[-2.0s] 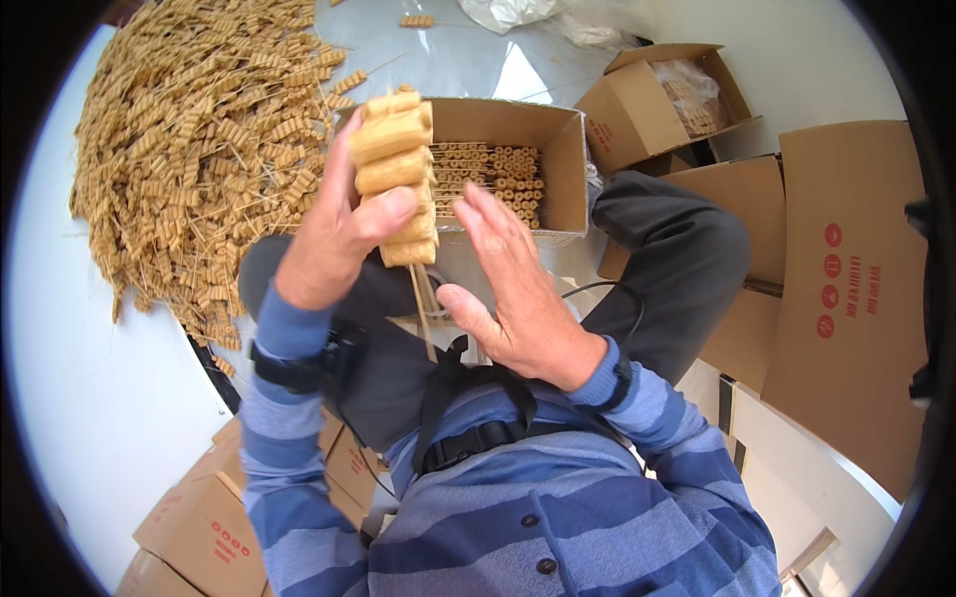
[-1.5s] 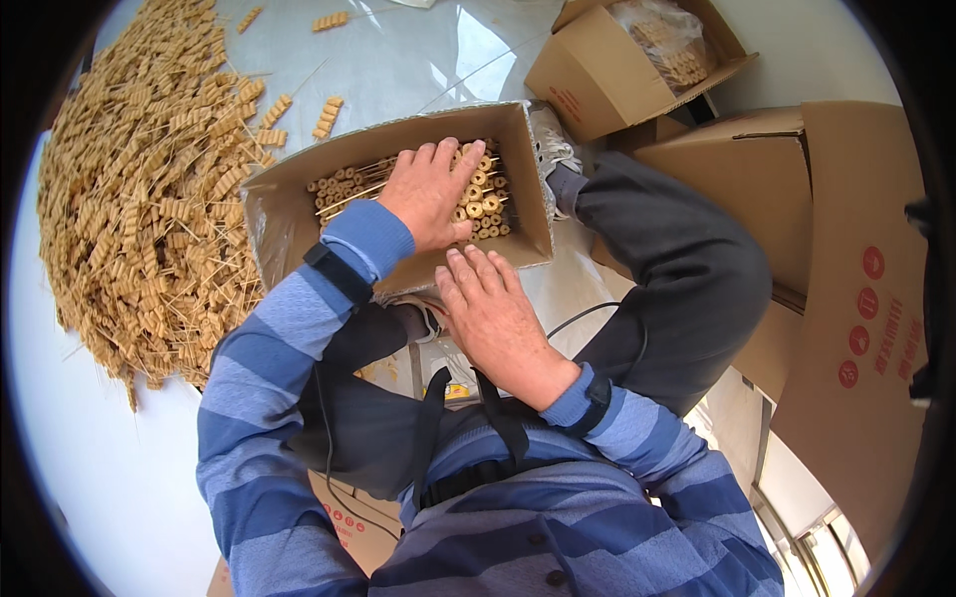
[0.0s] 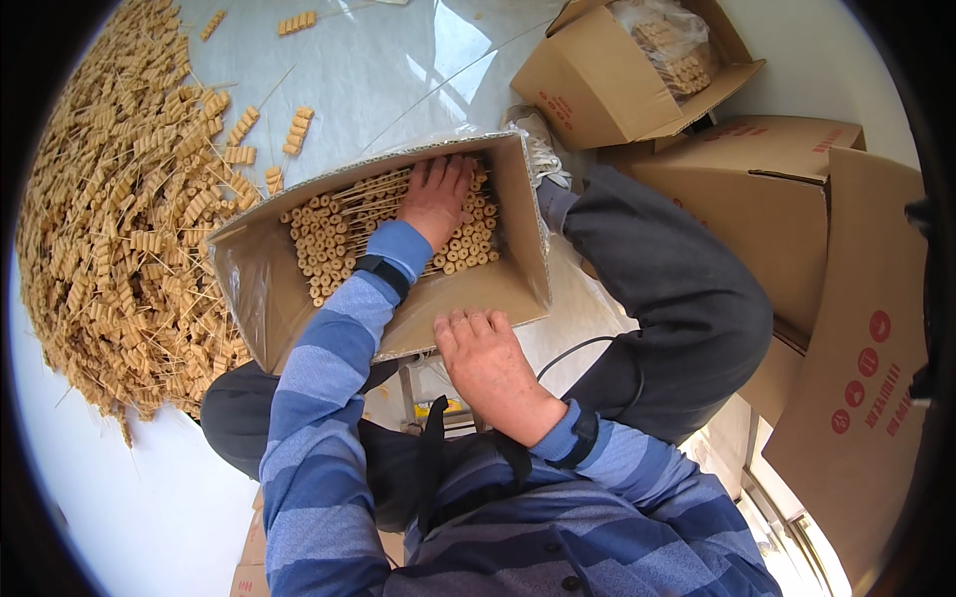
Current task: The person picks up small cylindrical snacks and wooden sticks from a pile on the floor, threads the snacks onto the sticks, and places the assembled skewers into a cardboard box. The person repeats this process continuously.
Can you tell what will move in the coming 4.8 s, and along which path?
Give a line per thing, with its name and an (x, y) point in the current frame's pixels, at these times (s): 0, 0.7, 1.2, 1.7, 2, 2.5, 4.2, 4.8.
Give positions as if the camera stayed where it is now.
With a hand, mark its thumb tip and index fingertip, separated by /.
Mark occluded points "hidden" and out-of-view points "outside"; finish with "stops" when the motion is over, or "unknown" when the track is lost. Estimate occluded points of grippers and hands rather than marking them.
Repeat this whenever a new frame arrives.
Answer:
bunch of snack skewers: hidden hidden hidden (358, 378) (351, 376) (235, 441) (175, 296) (159, 435)
left hand: (467, 214)/(470, 161) (454, 216)/(458, 171) (164, 446)/(146, 427) (370, 391)/(353, 391) (356, 385)/(345, 381) (249, 449)/(223, 447) (281, 334)/(289, 332) (245, 480)/(204, 485)
right hand: (459, 351)/(448, 315) (456, 343)/(438, 313) (472, 305)/(448, 288) (424, 331)/(400, 308) (351, 357)/(333, 335) (205, 457)/(178, 464) (226, 344)/(251, 351) (218, 467)/(227, 450)

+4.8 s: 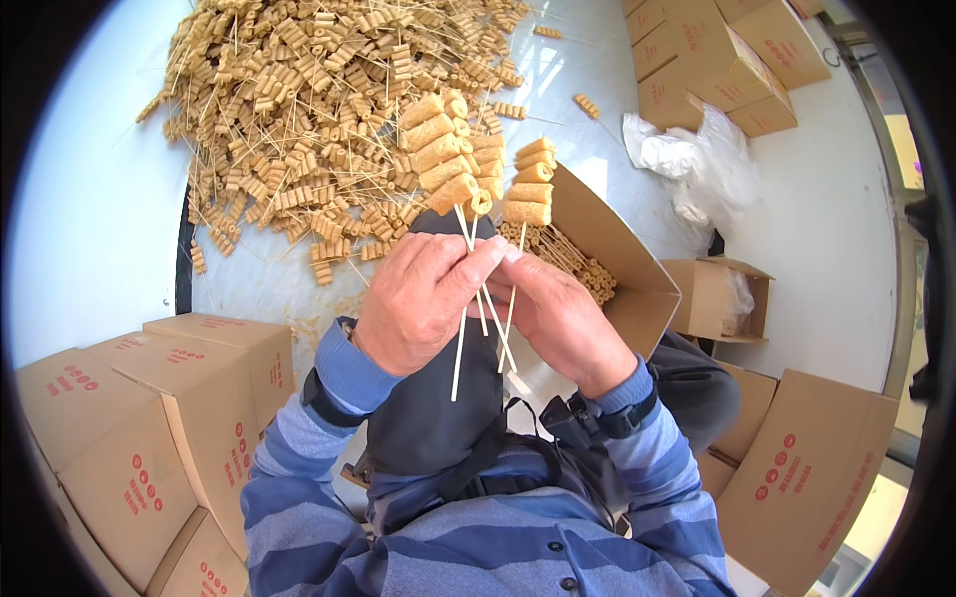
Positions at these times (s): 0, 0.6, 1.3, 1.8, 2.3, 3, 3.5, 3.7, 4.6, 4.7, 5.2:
bunch of snack skewers: (481, 161) (548, 220) (640, 183) (596, 205) (598, 269) (588, 340) (558, 376) (546, 380) (537, 387) (533, 389) (556, 352)
left hand: (469, 283)/(498, 239) (507, 358)/(531, 334) (382, 263)/(384, 255) (367, 218)/(364, 216) (478, 239)/(527, 219) (518, 319)/(585, 300) (475, 370)/(554, 327) (476, 375)/(534, 323) (494, 398)/(573, 325) (488, 398)/(573, 321) (537, 362)/(574, 288)
right hand: (513, 249)/(463, 248) (523, 293)/(462, 300) (632, 236)/(604, 247) (591, 256)/(562, 273) (583, 322)/(538, 350) (567, 406)/(521, 437) (553, 435)/(509, 446) (548, 447)/(506, 449) (561, 424)/(512, 477) (556, 430)/(504, 481) (559, 442)/(627, 324)

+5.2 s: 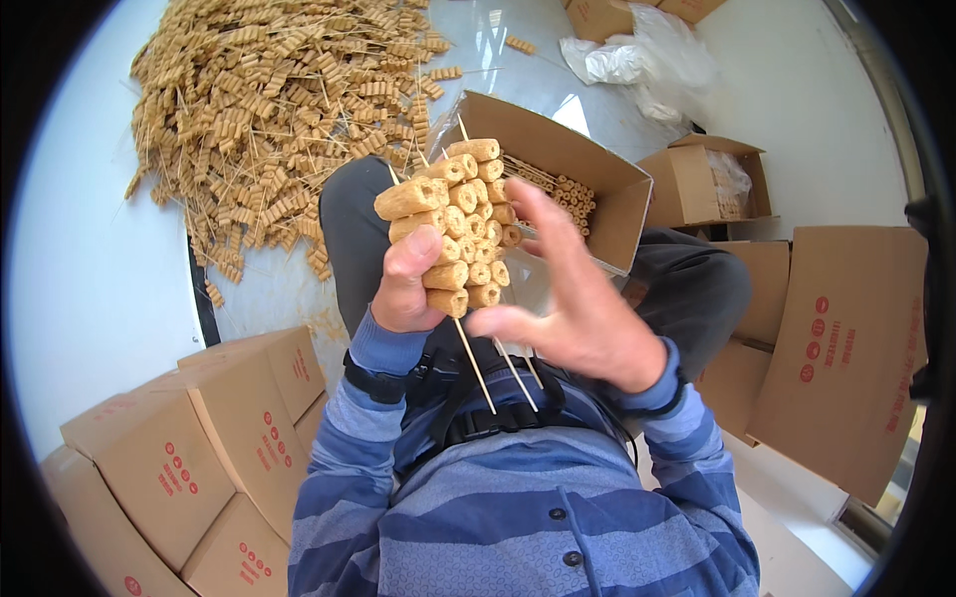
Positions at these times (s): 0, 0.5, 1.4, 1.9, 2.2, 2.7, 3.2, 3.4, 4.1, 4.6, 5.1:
bunch of snack skewers: (453, 227) (584, 124) (542, 235) (530, 234) hidden hidden hidden hidden hidden hidden hidden
pair of snack skewers: hidden hidden hidden hidden hidden (323, 256) (336, 263) (357, 261) (362, 250) (367, 291) (291, 256)
left hand: (408, 227)/(468, 172) (572, 164)/(580, 92) (508, 244)/(546, 210) (498, 240)/(529, 209) (523, 172)/(532, 133) (330, 275)/(333, 280) (339, 291)/(326, 289) (367, 285)/(358, 287) (336, 260)/(342, 249) (354, 305)/(351, 309) (336, 248)/(348, 260)
right hand: (480, 314)/(528, 186) (645, 186)/(635, 177) (591, 177)/(592, 172) (577, 190)/(580, 188) (580, 195)/(581, 190) (522, 179)/(523, 177) (500, 196)/(501, 188) (498, 193)/(499, 186) (506, 205)/(507, 195) (499, 209)/(500, 201) (321, 259)/(329, 239)

